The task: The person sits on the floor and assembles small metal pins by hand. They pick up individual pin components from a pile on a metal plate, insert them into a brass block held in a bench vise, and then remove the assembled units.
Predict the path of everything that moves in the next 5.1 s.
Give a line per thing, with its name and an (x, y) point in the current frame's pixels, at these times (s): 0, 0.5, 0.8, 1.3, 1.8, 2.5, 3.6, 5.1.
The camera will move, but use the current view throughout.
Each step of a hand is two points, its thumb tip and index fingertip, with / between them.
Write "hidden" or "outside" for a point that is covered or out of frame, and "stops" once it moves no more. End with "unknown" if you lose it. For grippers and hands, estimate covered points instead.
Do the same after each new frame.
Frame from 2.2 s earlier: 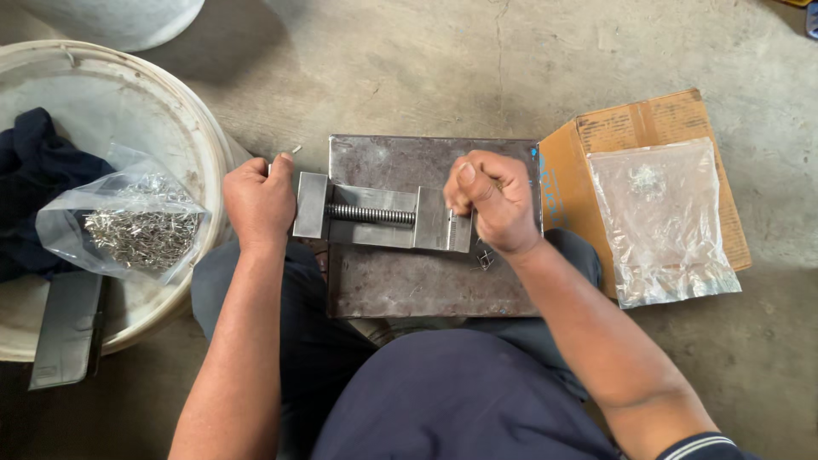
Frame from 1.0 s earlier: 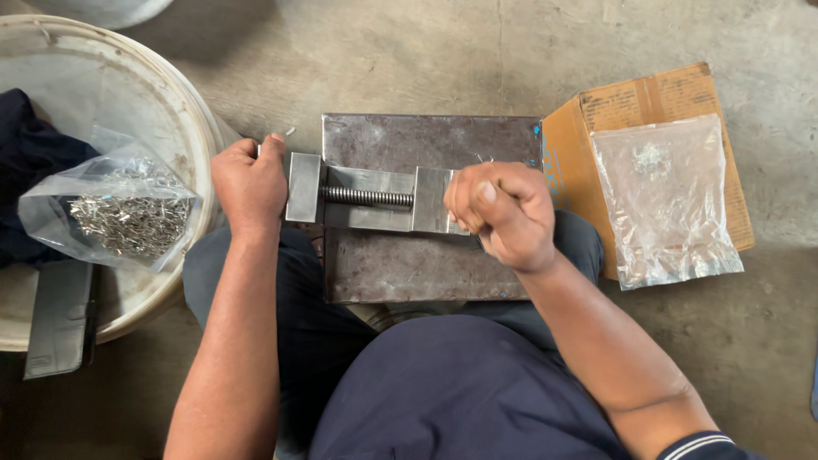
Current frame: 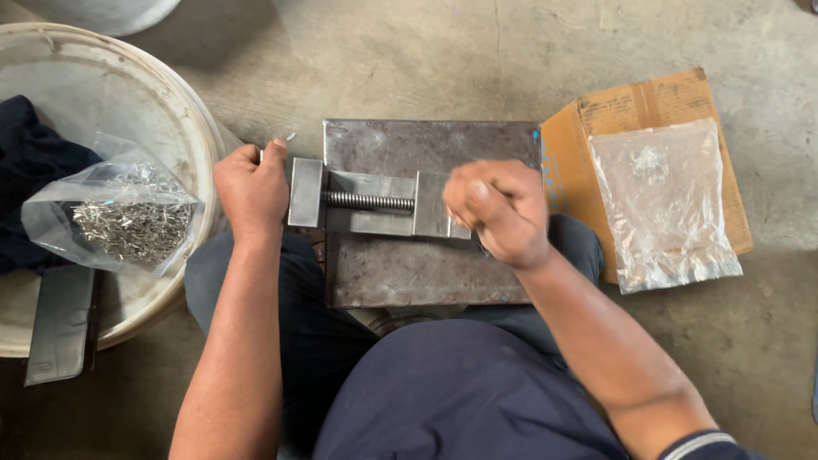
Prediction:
brass block: (476, 202) (470, 191) (468, 185) (471, 138) (403, 96) (355, 160) (365, 152) (365, 152)
left hand: (277, 139)/(263, 179) (280, 138)/(270, 176) (281, 137)/(265, 177) (277, 135)/(268, 173) (272, 145)/(271, 175) (270, 142)/(272, 178) (267, 163)/(284, 174) (276, 233)/(265, 216)
right hand: (475, 190)/(475, 221) (462, 175)/(469, 208) (467, 164)/(473, 198) (479, 111)/(482, 151) (386, 116)/(405, 110) (354, 158)/(346, 142) (444, 245)/(461, 163) (440, 245)/(458, 156)

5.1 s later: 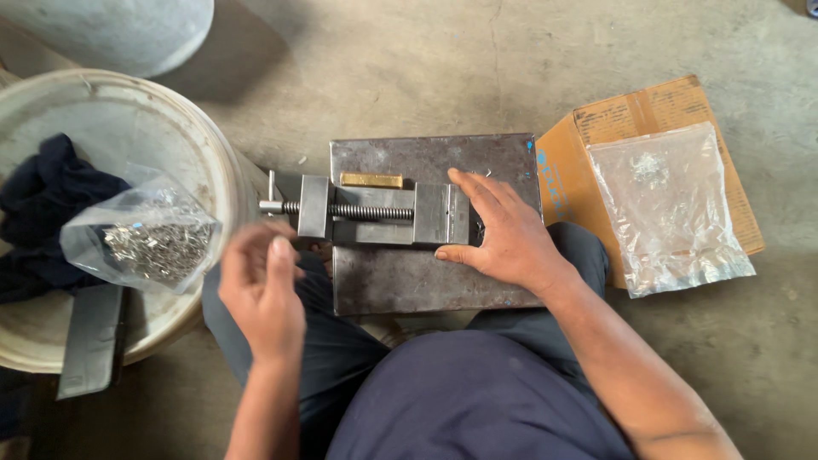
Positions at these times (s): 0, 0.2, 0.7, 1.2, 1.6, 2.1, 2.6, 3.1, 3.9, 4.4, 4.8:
steel vise with screw handle: (376, 212) (370, 211) (362, 198) stops
handful of bent metal pins: (451, 211) (451, 211) (431, 243) (431, 262) (406, 288) (376, 274) (377, 275) (381, 276) (381, 277) (382, 276) (390, 269)
small bent metal pin: hidden hidden hidden hidden hidden (416, 258) (416, 258) (416, 258) (416, 258) (416, 261) (384, 265)
left hand: (281, 243)/(272, 227) (374, 249)/(423, 278) (378, 217)/(448, 240) (394, 220)/(449, 244) (403, 259)/(420, 274) (371, 248)/(386, 255) (371, 248)/(387, 255) (375, 249)/(392, 253) (374, 248)/(392, 254) (376, 250)/(393, 252) (362, 240)/(390, 248)
right hand: (438, 256)/(454, 171) (435, 269)/(445, 178) (423, 283)/(430, 199) (485, 268)/(486, 233) (473, 274)/(466, 253) (417, 253)/(409, 236) (423, 258)/(416, 235) (423, 263)/(414, 236) (416, 261)/(411, 245) (420, 257)/(420, 251) (390, 262)/(383, 256)

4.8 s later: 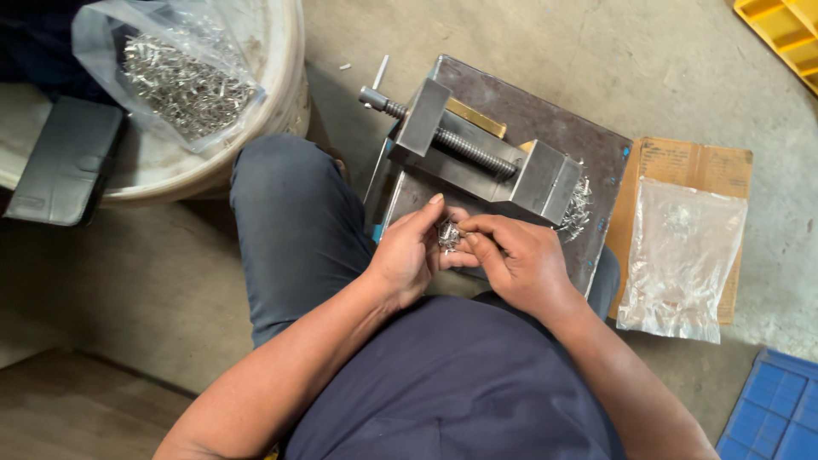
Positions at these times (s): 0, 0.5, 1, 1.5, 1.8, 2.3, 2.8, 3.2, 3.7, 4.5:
steel vise with screw handle: (478, 155) (478, 155) (478, 155) (478, 155) (478, 155) (480, 179) (453, 174) (440, 173) (439, 170) (461, 169)
handful of bent metal pins: (449, 236) (204, 126) hidden hidden hidden hidden hidden hidden hidden hidden
left hand: (436, 196)/(461, 216) (179, 91)/(212, 95) outside/(116, 15) (265, 23)/(271, 26) (353, 46)/(358, 73) (369, 139)/(370, 137) (350, 102)/(354, 124) (345, 91)/(356, 108) (347, 92)/(367, 102) (516, 264)/(506, 281)
right hand: (474, 234)/(467, 224) (537, 258)/(539, 248) (519, 258)/(525, 243) (580, 279)/(576, 271) (547, 267)/(548, 257) (543, 274)/(550, 276) (541, 275)/(545, 276) (547, 271)/(545, 270) (548, 265)/(545, 265) (534, 275)/(530, 263)

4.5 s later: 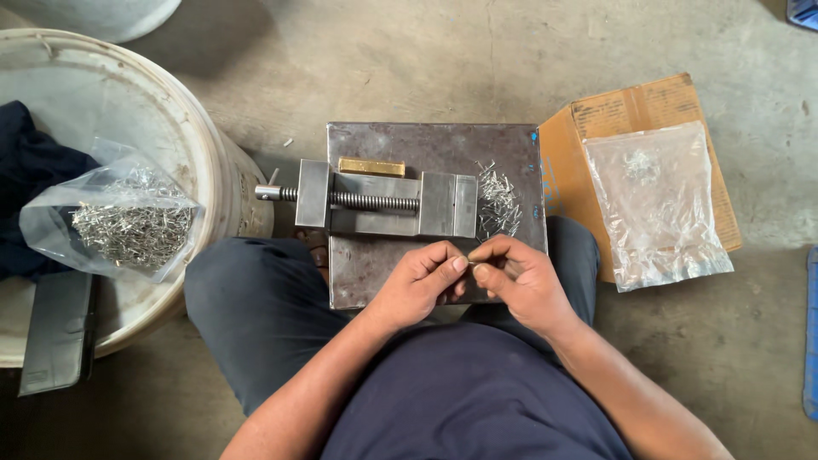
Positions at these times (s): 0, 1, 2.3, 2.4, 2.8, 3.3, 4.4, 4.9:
small metal pin: (469, 262) (461, 196) hidden hidden hidden hidden hidden hidden
small metal pin: hidden hidden (476, 243) (479, 251) (479, 252) (483, 249) (450, 189) hidden
left hand: (460, 260)/(460, 279) (455, 259)/(453, 273) (457, 264)/(461, 246) (470, 269)/(467, 246) (479, 266)/(476, 243) (479, 260)/(478, 249) (464, 263)/(460, 278) (460, 260)/(458, 276)
right hand: (474, 266)/(470, 256) (468, 196)/(469, 189) (488, 244)/(486, 248) (488, 242)/(484, 246) (481, 246)/(476, 249) (485, 241)/(481, 252) (453, 189)/(462, 186) (486, 236)/(486, 219)

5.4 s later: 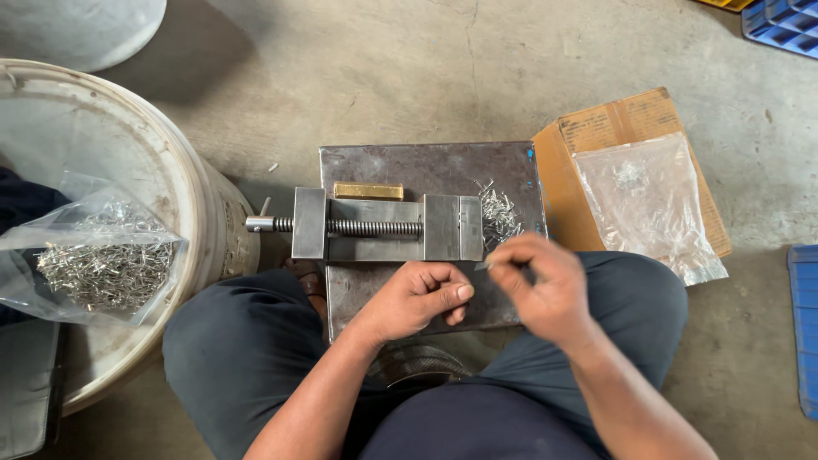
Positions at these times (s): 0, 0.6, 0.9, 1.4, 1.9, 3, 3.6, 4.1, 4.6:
small metal pin: (482, 266) (456, 214) (458, 214) hidden hidden hidden hidden hidden hidden
small metal pin: hidden hidden hidden (488, 269) (488, 275) (470, 221) (455, 207) hidden hidden
small metal pin: hidden hidden hidden hidden hidden (472, 282) (470, 280) (473, 293) (462, 213)
left hand: (466, 289)/(466, 305) (465, 289)/(464, 305) (468, 289)/(465, 304) (470, 287)/(461, 302) (476, 295)/(477, 270) (470, 288)/(465, 304) (467, 286)/(462, 301) (468, 296)/(466, 312) (463, 289)/(465, 300)
right hand: (492, 264)/(496, 259) (466, 215)/(466, 208) (483, 221)/(477, 205) (496, 274)/(497, 265) (495, 277)/(494, 276) (484, 223)/(487, 216) (472, 216)/(467, 204) (478, 295)/(475, 290) (472, 211)/(473, 205)

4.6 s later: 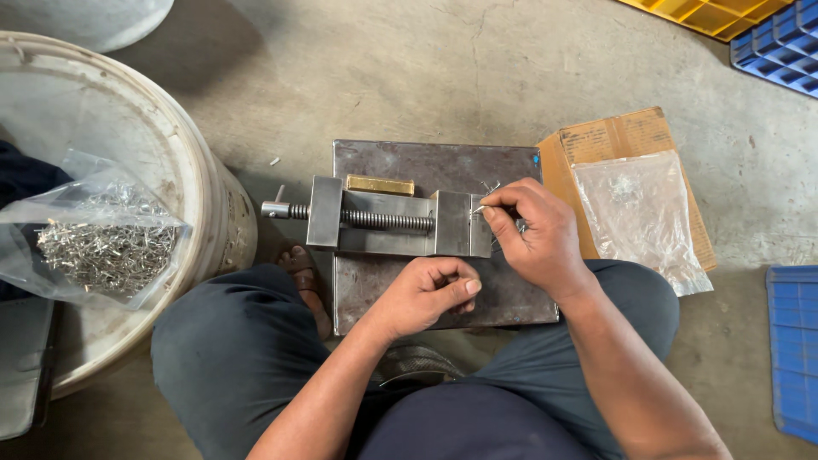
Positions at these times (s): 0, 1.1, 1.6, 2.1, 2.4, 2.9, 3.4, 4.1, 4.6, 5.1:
small metal pin: hidden hidden hidden hidden (503, 274) (497, 272) (488, 277) (483, 280) (504, 242) (475, 207)
left hand: (475, 284)/(475, 295) (470, 281)/(470, 291) (474, 281)/(476, 288) (481, 280)/(477, 285) (486, 283)/(482, 286) (491, 282)/(486, 279) (485, 285)/(484, 289) (480, 290)/(474, 292) stops
right hand: (488, 208)/(489, 202) (521, 247)/(516, 234) (512, 276)/(509, 265) (511, 274)/(514, 266) (506, 281)/(510, 271) (504, 281)/(508, 278) (496, 267)/(489, 273) (499, 280)/(491, 269) (509, 246)/(513, 242) (480, 207)/(485, 202)

